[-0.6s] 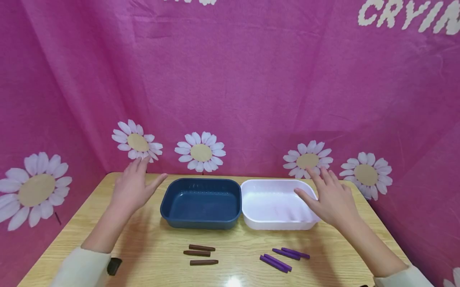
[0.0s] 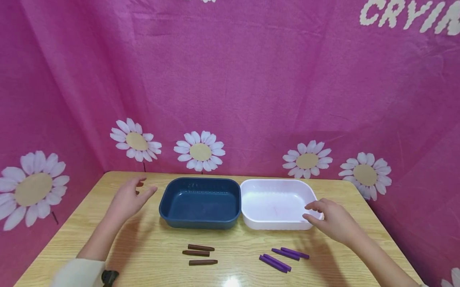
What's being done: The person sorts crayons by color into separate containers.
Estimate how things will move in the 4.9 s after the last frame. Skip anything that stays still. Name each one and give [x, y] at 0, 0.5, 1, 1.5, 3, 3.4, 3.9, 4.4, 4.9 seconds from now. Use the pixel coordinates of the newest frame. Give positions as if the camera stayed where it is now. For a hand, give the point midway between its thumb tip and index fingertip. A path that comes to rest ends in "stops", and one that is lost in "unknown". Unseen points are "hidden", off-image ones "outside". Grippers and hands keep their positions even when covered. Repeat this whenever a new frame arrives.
purple crayon: [295, 253] [295, 253] [295, 253] [293, 252] [277, 226] [268, 220] [255, 215] [243, 213] [232, 208]
left hand: [158, 181] [161, 193] [166, 198] stops
right hand: [303, 210] [301, 230] [297, 247] [296, 249] [282, 224] [273, 218] [261, 214] [249, 212] [238, 207]

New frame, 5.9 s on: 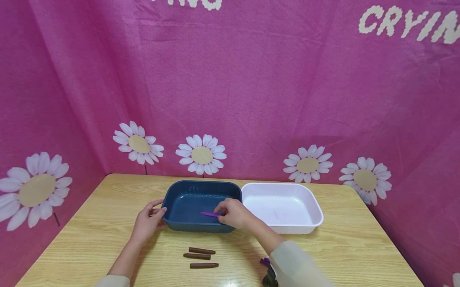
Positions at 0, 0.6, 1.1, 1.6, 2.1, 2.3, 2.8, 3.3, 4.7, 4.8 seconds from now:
purple crayon: [212, 214] [205, 214] [202, 217] hidden hidden hidden hidden hidden hidden hidden
right hand: [220, 213] [213, 213] [209, 214] [209, 211] [214, 210] [216, 210] [227, 211] [245, 214] [279, 240] [281, 242]

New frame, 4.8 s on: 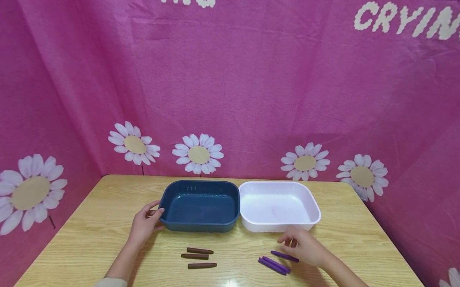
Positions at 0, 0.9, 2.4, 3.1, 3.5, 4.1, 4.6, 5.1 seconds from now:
purple crayon: [285, 256] [283, 256] [273, 238] [264, 227] [260, 223] [251, 219] [244, 215] [234, 214]
right hand: [279, 241] [284, 253] [276, 234] [270, 224] [264, 219] [257, 215] [249, 213] [240, 211]

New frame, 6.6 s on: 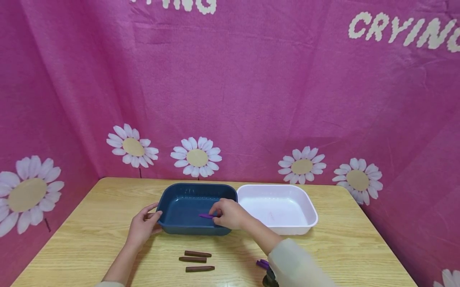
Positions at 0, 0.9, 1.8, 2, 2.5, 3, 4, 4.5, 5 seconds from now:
right hand: [216, 214] [208, 215] [205, 216] [206, 214] [211, 211] [218, 210] [244, 226] [263, 239] [273, 251]

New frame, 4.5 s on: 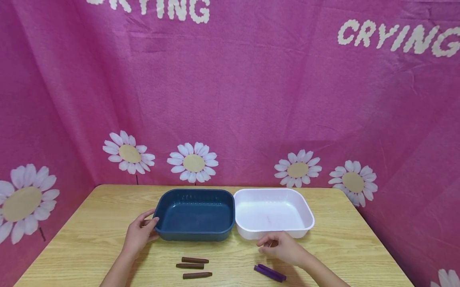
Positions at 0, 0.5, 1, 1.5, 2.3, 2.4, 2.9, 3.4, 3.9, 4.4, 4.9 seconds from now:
purple crayon: [272, 272] [272, 272] [272, 272] [271, 271] [269, 268] [269, 268] [265, 251] [257, 239] [251, 225] [243, 220] [233, 216]
right hand: [260, 242] [270, 255] [275, 266] [276, 269] [278, 266] [277, 264] [273, 250] [266, 237] [260, 225] [252, 220] [242, 215]

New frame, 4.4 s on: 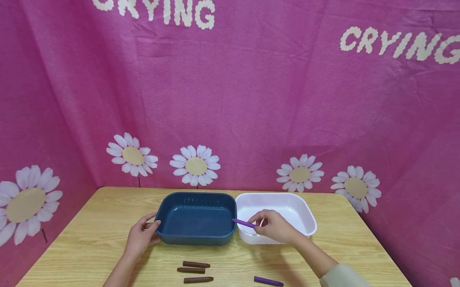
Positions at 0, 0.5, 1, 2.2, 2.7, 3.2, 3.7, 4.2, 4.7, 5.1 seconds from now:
purple crayon: [245, 223] [235, 219] [224, 217] [205, 221] [205, 230] [211, 226] stops
right hand: [254, 223] [244, 218] [233, 216] [215, 220] [214, 223] [217, 215] [231, 219] [248, 235] [261, 262] [265, 277]

